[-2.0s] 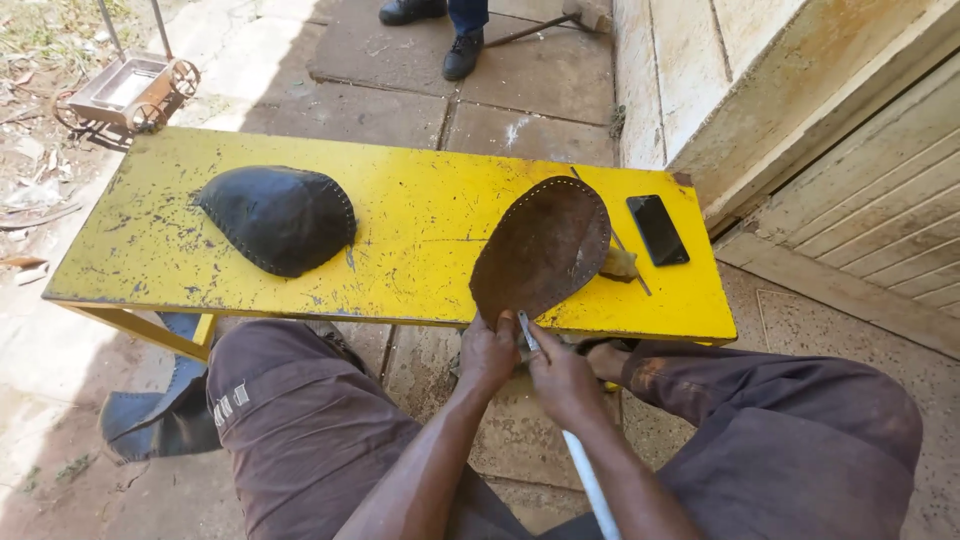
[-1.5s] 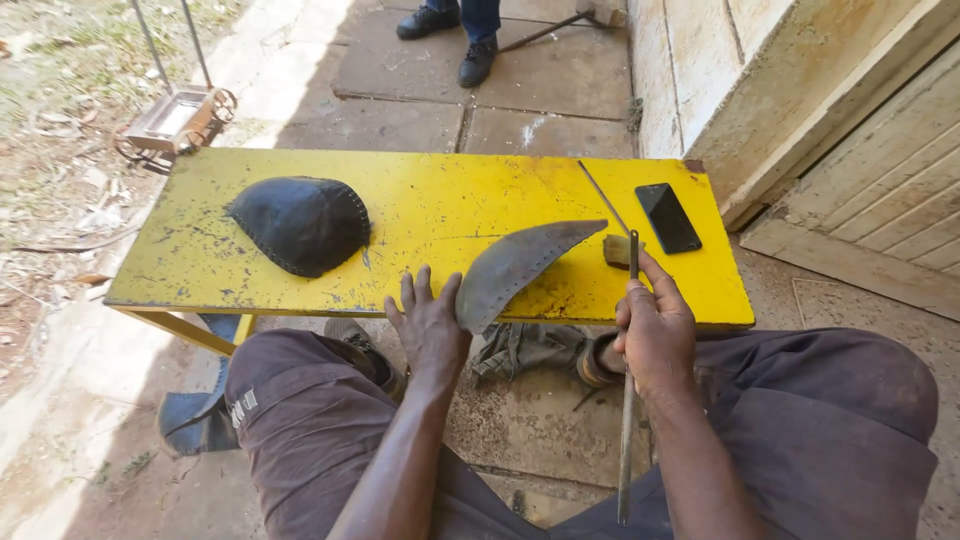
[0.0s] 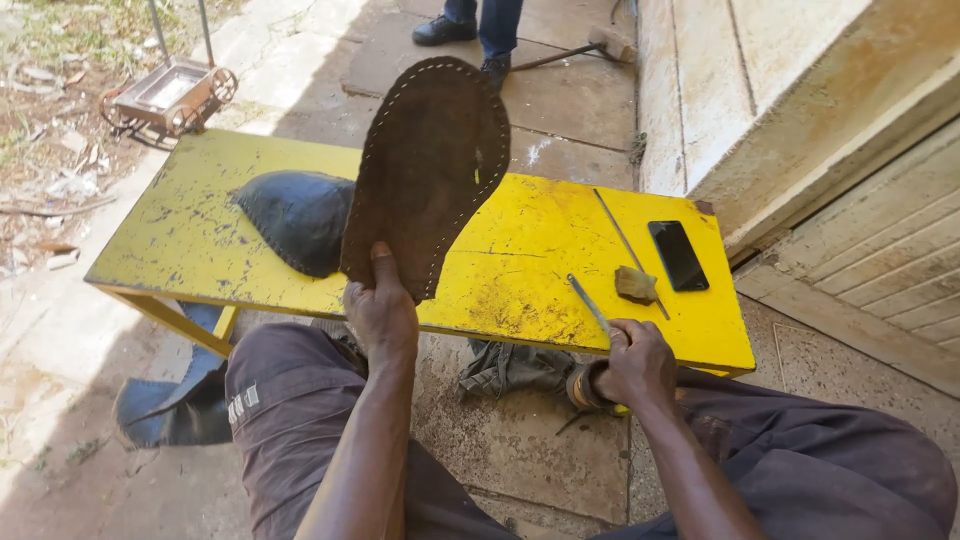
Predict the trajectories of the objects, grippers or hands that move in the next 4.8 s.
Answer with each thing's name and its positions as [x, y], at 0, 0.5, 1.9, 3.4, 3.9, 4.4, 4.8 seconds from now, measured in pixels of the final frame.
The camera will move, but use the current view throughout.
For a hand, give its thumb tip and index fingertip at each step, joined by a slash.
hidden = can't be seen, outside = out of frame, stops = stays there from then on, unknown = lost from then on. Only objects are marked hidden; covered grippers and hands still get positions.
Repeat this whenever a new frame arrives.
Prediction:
brown and black leather piece with punched edges: [427, 177] [447, 155] [447, 170] [436, 164] [434, 161] [437, 164] [447, 168]
flat metal hacksaw blade: [615, 341] [634, 350] [581, 349] [538, 293] [527, 302] [537, 315] [559, 339]
left hand: [379, 244]/[394, 259] [393, 227]/[411, 235] [390, 229]/[410, 243] [379, 222]/[402, 235] [379, 224]/[402, 237] [381, 223]/[404, 236] [389, 225]/[410, 237]
right hand: [618, 332]/[612, 325] [616, 318]/[615, 312] [554, 312]/[551, 306] [501, 277]/[494, 276] [501, 291]/[491, 292] [515, 307]/[508, 304] [532, 328]/[526, 323]

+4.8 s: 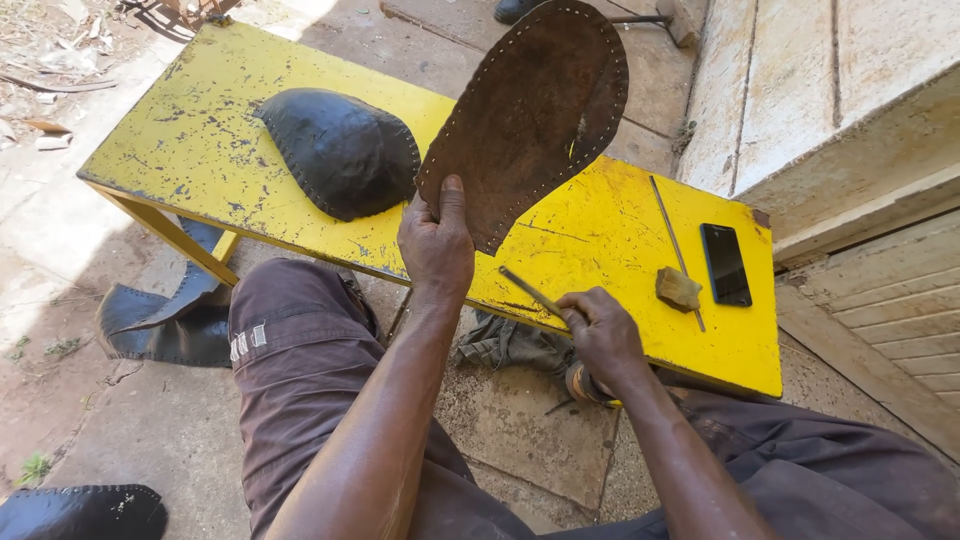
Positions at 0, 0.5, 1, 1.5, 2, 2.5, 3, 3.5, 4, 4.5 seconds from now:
brown and black leather piece with punched edges: [525, 120] [511, 118] [513, 119] [506, 119] [496, 144] [529, 199] [589, 262] [583, 271] [585, 280] [570, 289]
flat metal hacksaw blade: [591, 330] [602, 343] [574, 340] [547, 336] [613, 350] [644, 359] [650, 346] [659, 348] [654, 341] [648, 335]
left hand: [445, 175]/[463, 192] [435, 171]/[456, 186] [438, 175]/[456, 188] [434, 173]/[451, 188] [431, 190]/[445, 210] [479, 263]/[474, 275] [493, 291]/[487, 281] [511, 309]/[504, 303] [520, 314]/[512, 321] [517, 316]/[512, 326]
right hand: [565, 313]/[558, 306] [577, 318]/[571, 310] [553, 302]/[542, 296] [516, 321]/[507, 317] [615, 312]/[611, 304] [634, 285]/[626, 297] [631, 298]/[633, 299] [641, 296]/[642, 294] [636, 293]/[641, 290] [632, 293]/[633, 289]

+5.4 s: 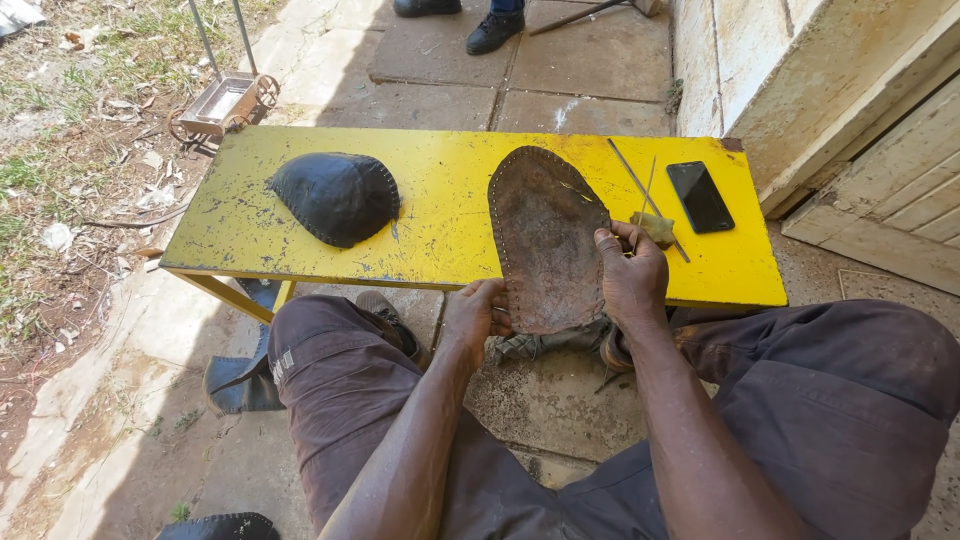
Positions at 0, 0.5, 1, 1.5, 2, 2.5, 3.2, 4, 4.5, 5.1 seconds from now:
brown and black leather piece with punched edges: [549, 241] [551, 240] [544, 248] [551, 249] [544, 253] [544, 253] [493, 252] [514, 263] [495, 244] [504, 250]
flat metal hacksaw blade: [630, 267] [630, 264] [620, 265] [621, 265] [622, 265] [623, 265] [563, 288] [603, 282] [610, 292] [565, 308]
left hand: [503, 283]/[507, 288] [512, 295]/[513, 288] [506, 294]/[510, 296] [502, 285]/[511, 301] [514, 298]/[518, 302] [491, 285]/[492, 311] [475, 261]/[517, 237] [484, 264]/[489, 255] [470, 255]/[483, 253] [479, 254]/[500, 253]
right hand: [602, 233]/[607, 228] [605, 230]/[609, 227] [593, 233]/[600, 227] [595, 232]/[600, 226] [591, 234]/[597, 227] [594, 233]/[597, 226] [520, 247]/[516, 247] [568, 251]/[569, 253] [590, 247]/[585, 236] [543, 277]/[539, 273]

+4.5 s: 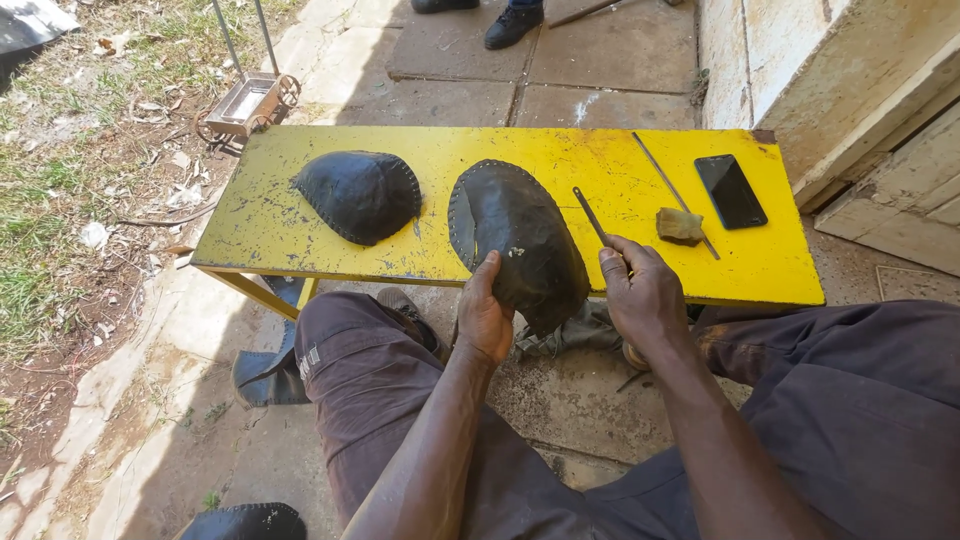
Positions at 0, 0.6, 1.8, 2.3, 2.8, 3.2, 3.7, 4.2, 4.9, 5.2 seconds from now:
flat metal hacksaw blade: [636, 293] [590, 310] [573, 320] [572, 321] [571, 319] [569, 317] [565, 321] [567, 323] [565, 321] [569, 330]
left hand: [493, 255]/[505, 253] [502, 254]/[522, 253] [509, 248]/[532, 254] [510, 248]/[534, 247] [514, 248]/[536, 254] stops
right hand: [616, 247]/[610, 235] [567, 278]/[564, 274] [553, 264]/[548, 238] [551, 266]/[547, 240] [556, 265]/[551, 239] [557, 262]/[551, 235] [556, 268]/[551, 243] [558, 271]/[555, 247] [560, 266]/[559, 242] [555, 276]/[549, 254]

